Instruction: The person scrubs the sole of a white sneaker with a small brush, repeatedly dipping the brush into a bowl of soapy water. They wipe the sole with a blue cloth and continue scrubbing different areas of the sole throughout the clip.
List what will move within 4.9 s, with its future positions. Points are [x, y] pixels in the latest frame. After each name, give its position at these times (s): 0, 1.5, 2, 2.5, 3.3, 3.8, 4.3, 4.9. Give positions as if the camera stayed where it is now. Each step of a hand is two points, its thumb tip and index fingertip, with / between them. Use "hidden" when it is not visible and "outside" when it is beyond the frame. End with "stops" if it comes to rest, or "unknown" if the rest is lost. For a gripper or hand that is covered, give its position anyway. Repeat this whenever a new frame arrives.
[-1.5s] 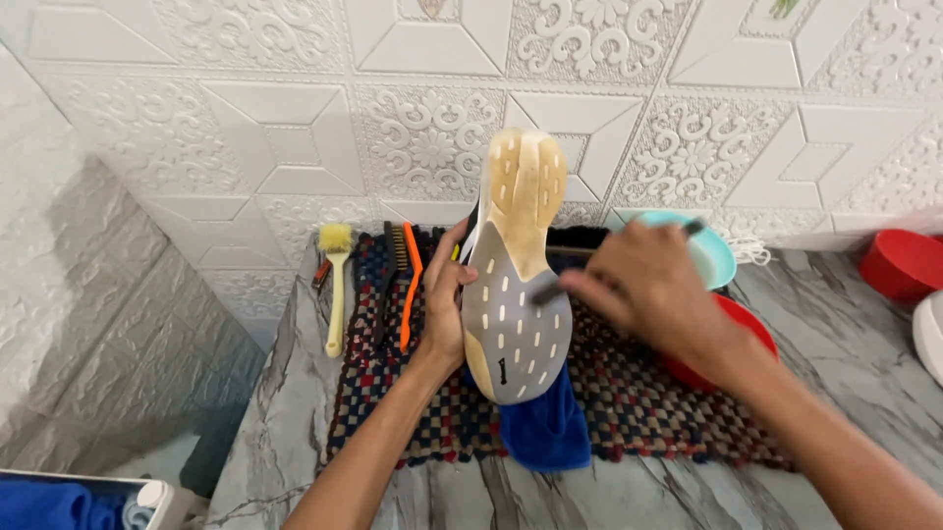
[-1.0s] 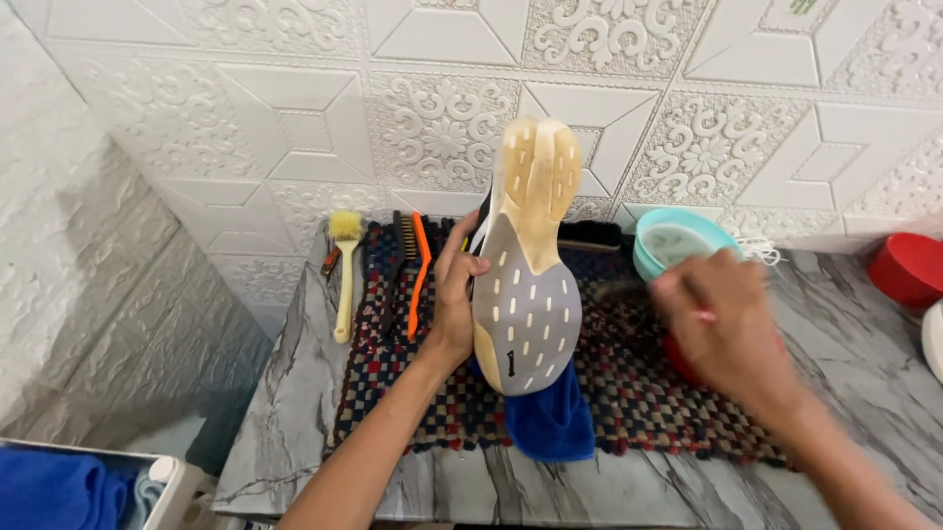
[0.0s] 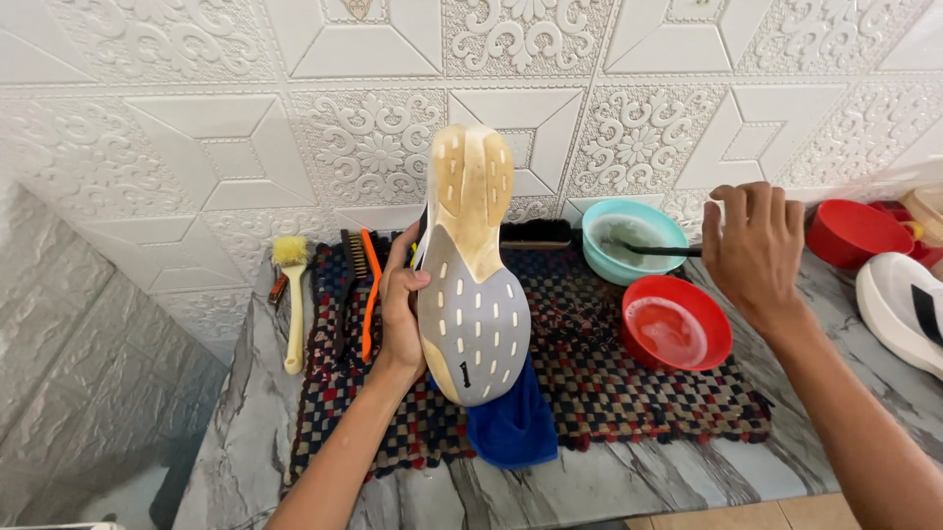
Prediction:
small black brush: [681, 252] [723, 310] [712, 310] [676, 276] [489, 224] [625, 185] [665, 231] [694, 239]
left hand: [421, 273]/[429, 222] [418, 270]/[429, 223] [421, 273]/[430, 224] [406, 243]/[436, 215] [432, 244]/[434, 224] [427, 242]/[432, 220] stops
right hand: [710, 200]/[722, 195] [754, 328]/[744, 300] [748, 336]/[744, 314] [725, 286]/[693, 272] [480, 181]/[520, 200] [621, 188]/[641, 179] [677, 230]/[670, 231] [706, 245]/[713, 238]

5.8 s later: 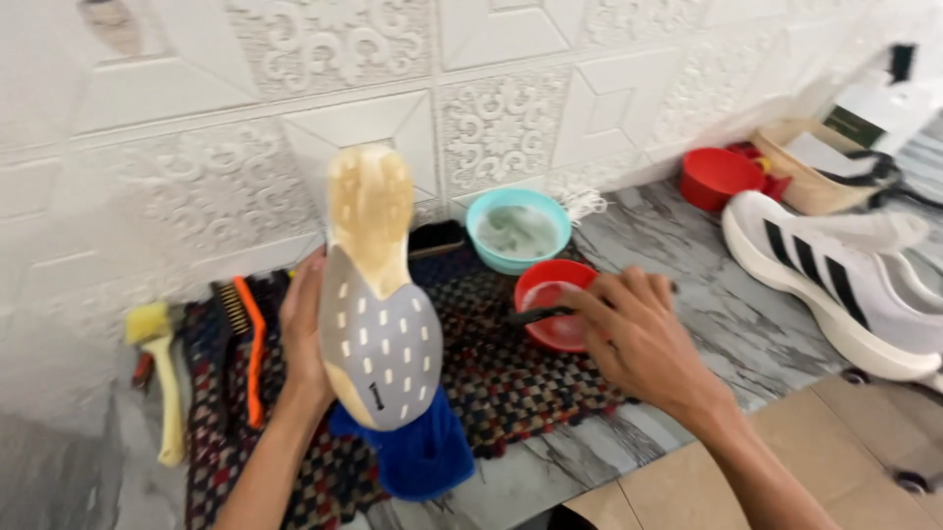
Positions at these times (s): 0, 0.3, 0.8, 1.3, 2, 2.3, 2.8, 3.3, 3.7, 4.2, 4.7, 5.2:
white sneaker with grey and tan sole: [377, 290] [393, 287] [405, 334] [380, 244] [377, 287] [368, 287] [372, 268] [381, 298] [372, 275] [382, 289] [374, 275] [379, 311]
small black brush: [548, 312] [446, 333] [361, 333] [360, 392] [358, 347] [356, 364] [352, 401] [377, 258] [356, 379] [397, 235] [381, 332] [350, 306]
left hand: [318, 262]/[330, 244] [337, 265]/[347, 247] [339, 259]/[343, 238] [331, 266]/[337, 245] [327, 266]/[333, 243] [329, 266]/[334, 244] [327, 269]/[333, 244] [325, 268]/[324, 241] [329, 272]/[333, 248] [331, 269]/[330, 245] [330, 274]/[333, 248] [316, 275]/[322, 251]
right hand: [581, 318]/[562, 306] [436, 332]/[474, 307] [354, 329]/[388, 290] [346, 390]/[378, 340] [353, 340]/[389, 297] [344, 356]/[382, 314] [341, 392]/[377, 350] [351, 265]/[395, 237] [334, 331]/[387, 299] [364, 256]/[410, 236] [374, 245]/[417, 219] [350, 332]/[394, 308]

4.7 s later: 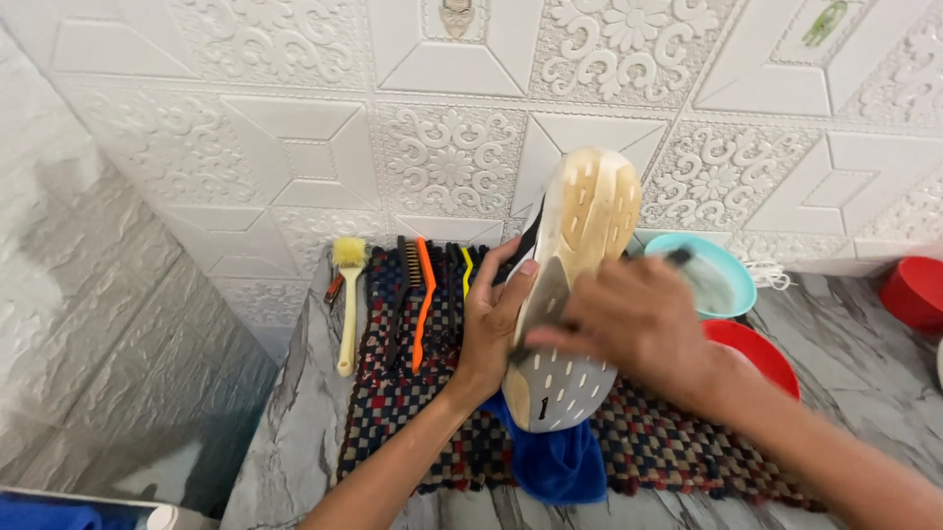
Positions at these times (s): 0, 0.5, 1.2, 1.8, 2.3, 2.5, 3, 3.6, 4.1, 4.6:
white sneaker with grey and tan sole: [563, 277] [557, 311] [560, 281] [562, 288] [564, 292] [563, 290] [561, 291] [561, 302] [558, 269] [554, 284]
small black brush: [553, 331] [537, 298] [552, 351] [718, 223] [734, 266] [782, 282] [766, 348] [581, 271] [519, 371] [524, 338]
right hand: [578, 249]/[624, 238] [530, 321]/[575, 314] [522, 352]/[567, 346] [693, 216]/[715, 216] [745, 274]/[737, 260] [799, 296]/[786, 273] [797, 374]/[787, 342] [558, 287]/[561, 278] [519, 363]/[541, 328] [501, 340]/[606, 326]

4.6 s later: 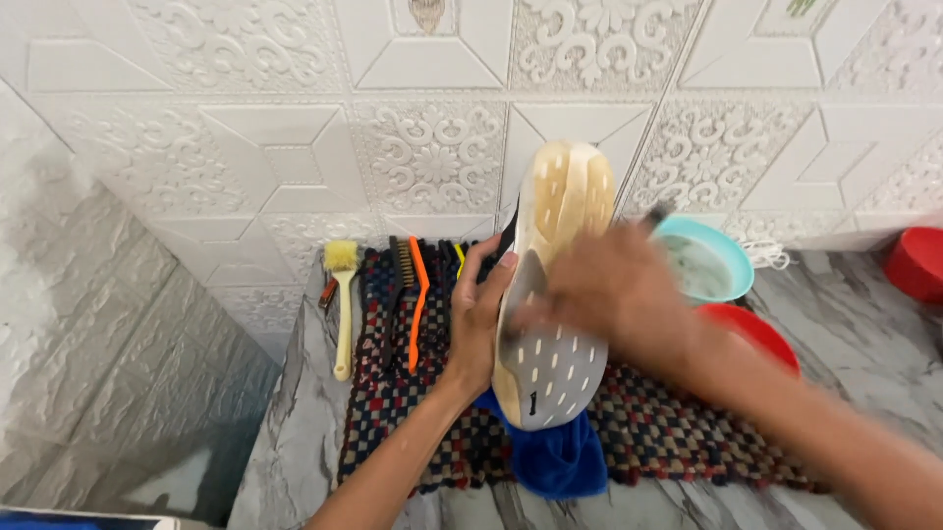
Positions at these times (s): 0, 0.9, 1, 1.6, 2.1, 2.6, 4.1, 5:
white sneaker with grey and tan sole: [542, 277] [546, 314] [549, 264] [549, 274] [548, 271] [552, 290] [547, 267] [553, 283]
small black brush: [516, 333] [518, 304] [500, 367] [529, 306] [525, 303] [562, 226] [523, 344] [545, 278]
right hand: [493, 336]/[596, 316] [518, 311]/[570, 295] [501, 348]/[550, 331] [538, 293]/[576, 291] [531, 287]/[573, 290] [566, 176]/[601, 209] [530, 288]/[565, 323] [566, 345]/[557, 293]

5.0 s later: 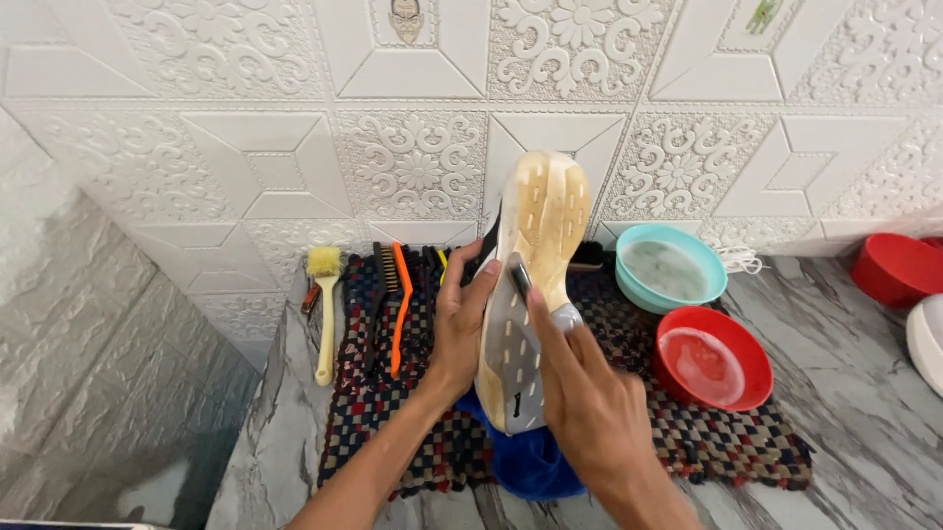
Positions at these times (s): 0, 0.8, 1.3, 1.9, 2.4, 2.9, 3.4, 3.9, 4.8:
small black brush: [525, 283] [534, 282] [591, 360] [723, 349] [542, 347] [535, 279] [616, 206] [619, 240] [511, 287]
right hand: [545, 349]/[536, 298] [567, 343]/[550, 288] [622, 419]/[604, 363] [766, 379]/[740, 348] [527, 303]/[595, 335] [545, 221]/[575, 245] [523, 282]/[555, 293] [533, 253]/[562, 272] [506, 333]/[535, 345]

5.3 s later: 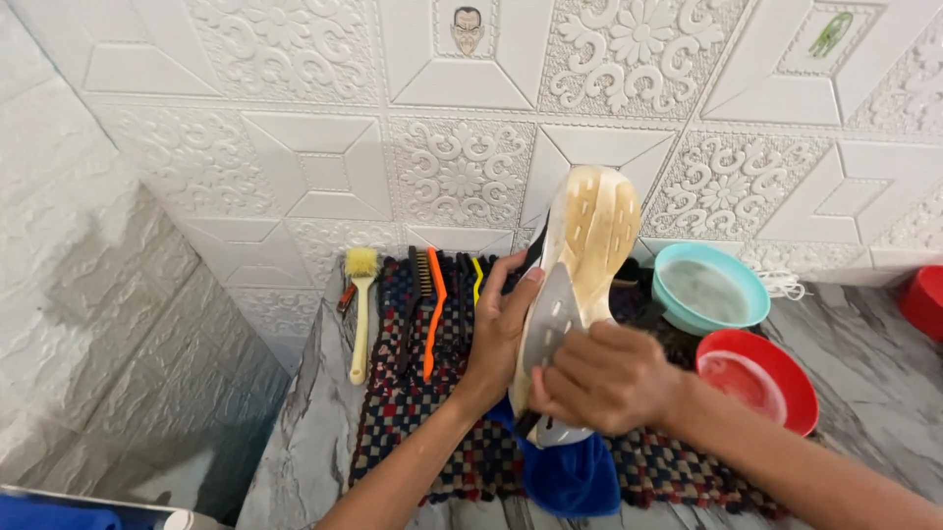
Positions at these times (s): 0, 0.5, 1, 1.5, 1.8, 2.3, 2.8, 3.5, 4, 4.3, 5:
white sneaker with grey and tan sole: [572, 299] [569, 318] [568, 287] [570, 320] [564, 296] [572, 313] [572, 293] [560, 299] [520, 262] [492, 243] [540, 272]
small black brush: [528, 421] [561, 295] [523, 382] [569, 307] [677, 272] [579, 292] [538, 382] [646, 284] [599, 322] [582, 325] hidden
blue cloth: [569, 476] [569, 476] [569, 476] [569, 476] [569, 476] [569, 476] [569, 476] [569, 476] [569, 476] [569, 476] [630, 385]
left hand: [536, 272]/[534, 255] [536, 274]/[534, 257] [532, 272]/[532, 259] [536, 270]/[535, 254] [537, 273]/[536, 257] [538, 280]/[539, 261] [531, 274]/[531, 256] [521, 261]/[526, 246] [472, 236]/[475, 221] [433, 224]/[443, 210] [495, 246]/[494, 229]
right hand: [539, 373]/[567, 383] [586, 249]/[612, 276] [534, 337]/[566, 358] [547, 376]/[565, 382] [595, 320]/[621, 345] [566, 346]/[588, 365] [551, 332]/[574, 350] [666, 305]/[659, 287] [603, 336]/[605, 327] [574, 377]/[578, 371] [665, 301]/[688, 280]

